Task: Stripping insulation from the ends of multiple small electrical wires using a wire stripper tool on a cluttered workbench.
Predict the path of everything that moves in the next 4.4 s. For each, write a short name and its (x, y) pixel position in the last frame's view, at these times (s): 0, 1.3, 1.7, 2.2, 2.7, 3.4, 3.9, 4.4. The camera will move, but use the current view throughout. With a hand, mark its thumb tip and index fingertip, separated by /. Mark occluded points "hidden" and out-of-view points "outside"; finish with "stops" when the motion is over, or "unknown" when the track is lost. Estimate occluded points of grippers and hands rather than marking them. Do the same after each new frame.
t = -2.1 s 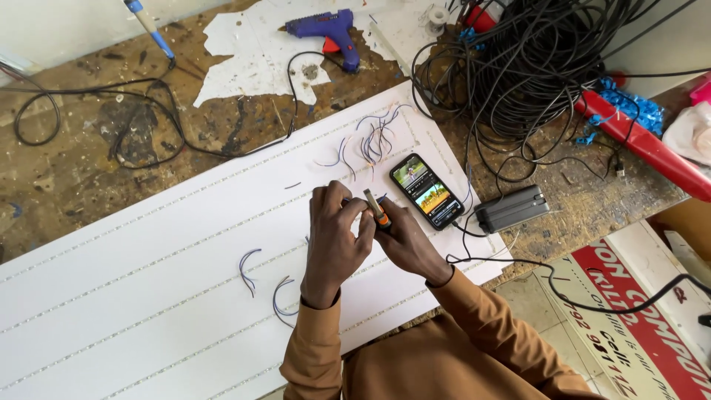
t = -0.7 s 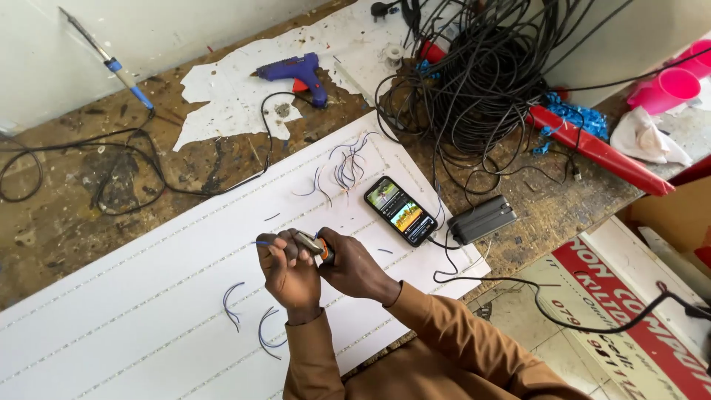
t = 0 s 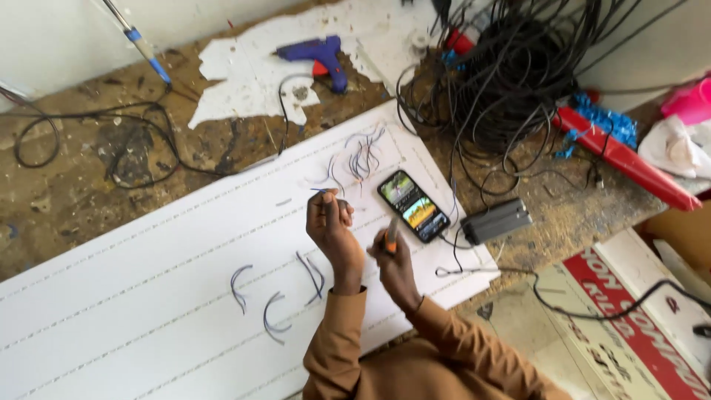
orange and black pliers: (390, 241) (351, 246) (348, 243) (355, 238) (353, 239) (370, 256) (371, 246) (358, 246)
short dark wire: (318, 276) (319, 272) (331, 256) (329, 254) (327, 234) (339, 237) (344, 249) (323, 250)
left hand: (328, 193)/(338, 195) (322, 265)/(318, 262) (328, 262)/(330, 265) (317, 244)/(321, 249) (332, 246)/(337, 247) (358, 267)/(362, 266) (355, 255)/(343, 262) (338, 257)/(355, 248)
right hand: (369, 247)/(376, 243) (339, 267)/(338, 256) (335, 260)/(332, 250) (336, 255)/(335, 249) (337, 258)/(327, 242) (349, 265)/(353, 240) (356, 246)/(361, 236) (342, 261)/(340, 256)

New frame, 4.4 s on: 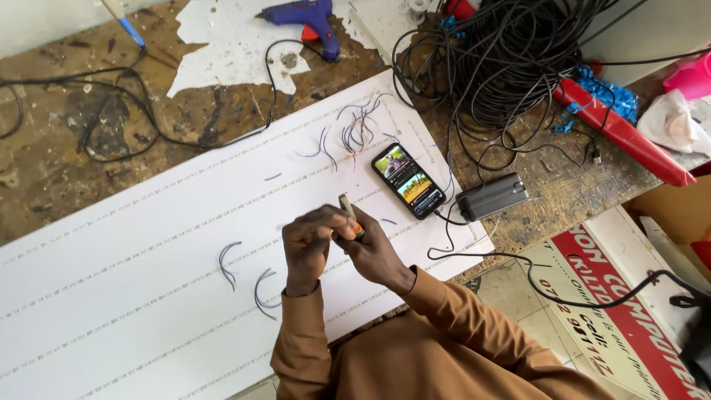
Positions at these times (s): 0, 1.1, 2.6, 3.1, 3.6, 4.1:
orange and black pliers: (352, 220) (366, 204) (359, 220) (358, 214) (362, 222) (400, 173)
short dark wire: (317, 223) (349, 179) (319, 218) (277, 196) (345, 177) (345, 177)
left hand: (333, 230)/(350, 221) (346, 196)/(354, 191) (330, 220)/(339, 220) (276, 200)/(292, 201) (305, 178)/(296, 168) (292, 227)/(290, 236)
right hand: (336, 235)/(334, 229) (354, 227)/(349, 206) (347, 238)/(342, 228) (342, 206)/(350, 205) (348, 229)/(353, 224) (381, 183)/(380, 152)

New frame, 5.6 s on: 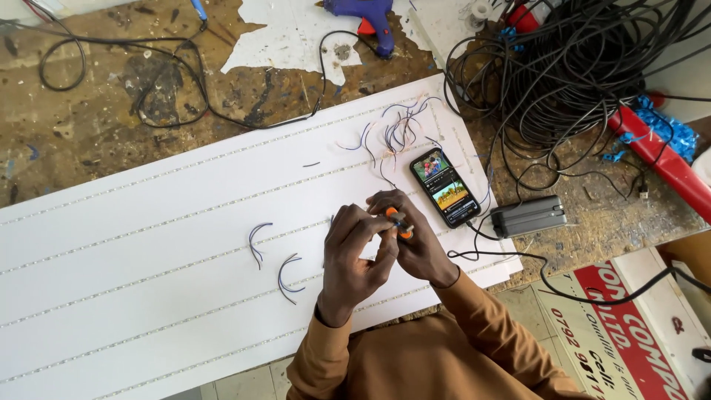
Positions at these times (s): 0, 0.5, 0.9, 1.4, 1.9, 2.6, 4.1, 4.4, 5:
orange and black pliers: (399, 223) (419, 240) (417, 223) (401, 229) (406, 213) (402, 211) (404, 213) (420, 207) (428, 218)
short blue wire: (383, 228) (372, 217) (382, 200) (350, 226) (308, 167) (398, 193) (371, 185) (382, 173) (369, 186)
left hand: (392, 227)/(396, 227) (404, 247)/(415, 248) (406, 219)/(401, 219) (386, 238)/(396, 235) (328, 174)/(332, 186) (394, 201)/(395, 205) (390, 186)/(395, 196) (404, 182)/(399, 197) (381, 184)/(387, 186)
right hand: (379, 226)/(376, 215) (397, 223)/(403, 214) (402, 219)/(404, 214) (385, 236)/(388, 230) (389, 211)/(399, 204) (386, 229)/(379, 208) (394, 225)/(389, 207) (403, 216)/(411, 210) (408, 226)/(411, 220)

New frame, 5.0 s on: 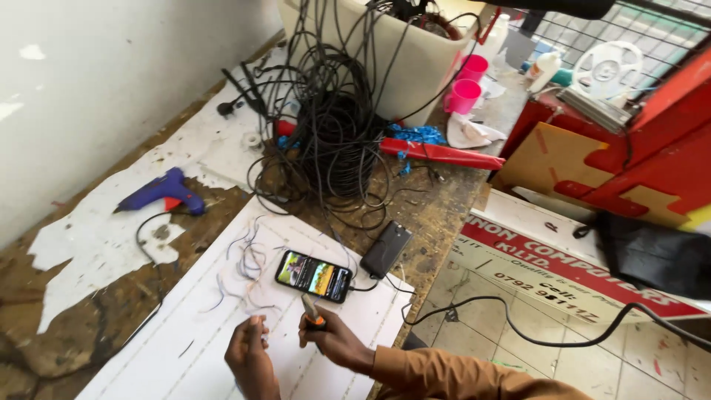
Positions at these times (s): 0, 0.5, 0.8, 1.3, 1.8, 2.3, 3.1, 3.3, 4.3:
orange and black pliers: (313, 316) (306, 329) (313, 284) (305, 326) (280, 332) (291, 323) (263, 354) stops
short blue wire: (256, 322) (187, 343) (218, 323) stops
short blue wire: outside outside outside (234, 389) (256, 363) outside (220, 386) stops
left hand: (255, 320)/(263, 316) (200, 342)/(167, 336) (198, 382)/(193, 371) (239, 387)/(241, 384) (263, 361)/(261, 362) outside (229, 374)/(228, 369) (230, 376)/(230, 371) (236, 370)/(238, 368)
right hand: (302, 335)/(301, 329) (308, 332)/(304, 338) (299, 296)/(292, 283) (290, 312)/(281, 313) (264, 357)/(264, 355) (274, 333)/(275, 339) (253, 376)/(238, 369) (253, 379)/(233, 371) (256, 365)/(228, 362)

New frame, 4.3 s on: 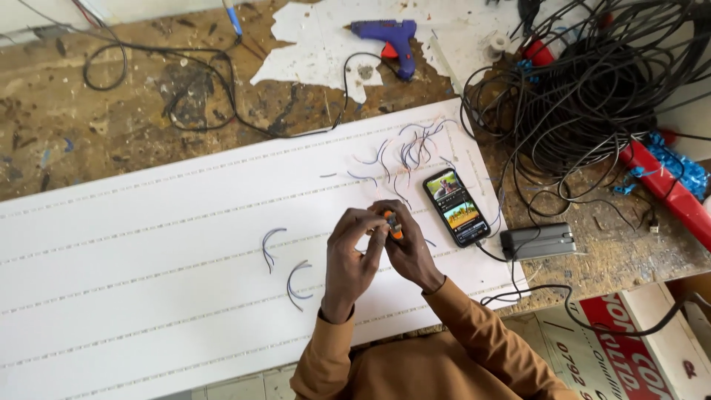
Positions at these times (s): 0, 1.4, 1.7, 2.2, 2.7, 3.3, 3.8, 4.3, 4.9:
orange and black pliers: (393, 226) (405, 223) (403, 220) (398, 209) (374, 197) (471, 128) (393, 192) (392, 197) (395, 197)
short blue wire: (380, 223) (374, 212) (361, 208) (350, 214) (329, 172) (313, 165) (324, 175) (333, 191) (353, 190)
left hand: (387, 224)/(388, 224) (388, 227)/(379, 228) (390, 219)/(395, 211) (366, 209)/(380, 208) (336, 175)/(352, 179) (324, 173)/(325, 170) (339, 187)/(349, 191) (349, 200)/(367, 207) (365, 200)/(383, 207)
right hand: (382, 231)/(370, 212) (398, 209)/(397, 209) (388, 223)/(394, 205) (380, 216)/(377, 208) (366, 206)/(364, 194) (466, 120)/(448, 114) (371, 194)/(372, 160) (367, 200)/(367, 186) (378, 200)/(372, 188)

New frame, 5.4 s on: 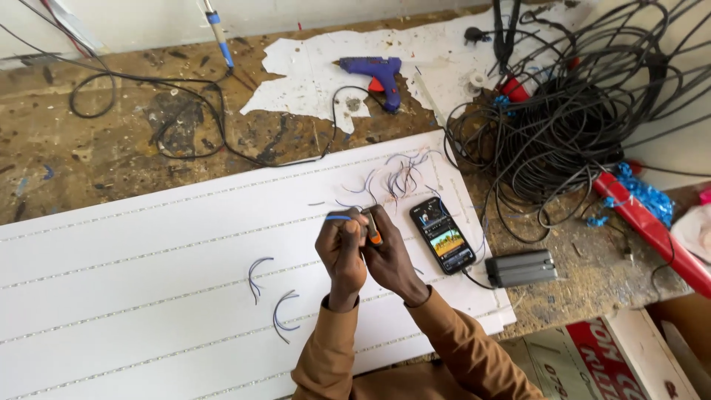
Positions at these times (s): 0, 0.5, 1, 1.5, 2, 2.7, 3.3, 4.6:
orange and black pliers: (372, 230) (373, 228) (389, 239) (392, 231) (381, 231) (368, 246) (376, 251) (387, 242)
short blue wire: (339, 218) (341, 209) (305, 204) (345, 205) (366, 216) (353, 241) (344, 237) (324, 229)
left hand: (351, 220)/(368, 222) (345, 212)/(360, 224) (313, 210)/(327, 205) (344, 214)/(357, 206) (366, 229)/(371, 234) (358, 249)/(353, 252) (360, 243)/(362, 240) (311, 227)/(323, 227)
right hand: (363, 242)/(357, 227) (361, 241)/(361, 234) (390, 217)/(367, 224) (368, 257)/(370, 218) (368, 251)/(370, 211) (361, 271)/(358, 239) (360, 272)/(357, 269) (362, 254)/(373, 242)

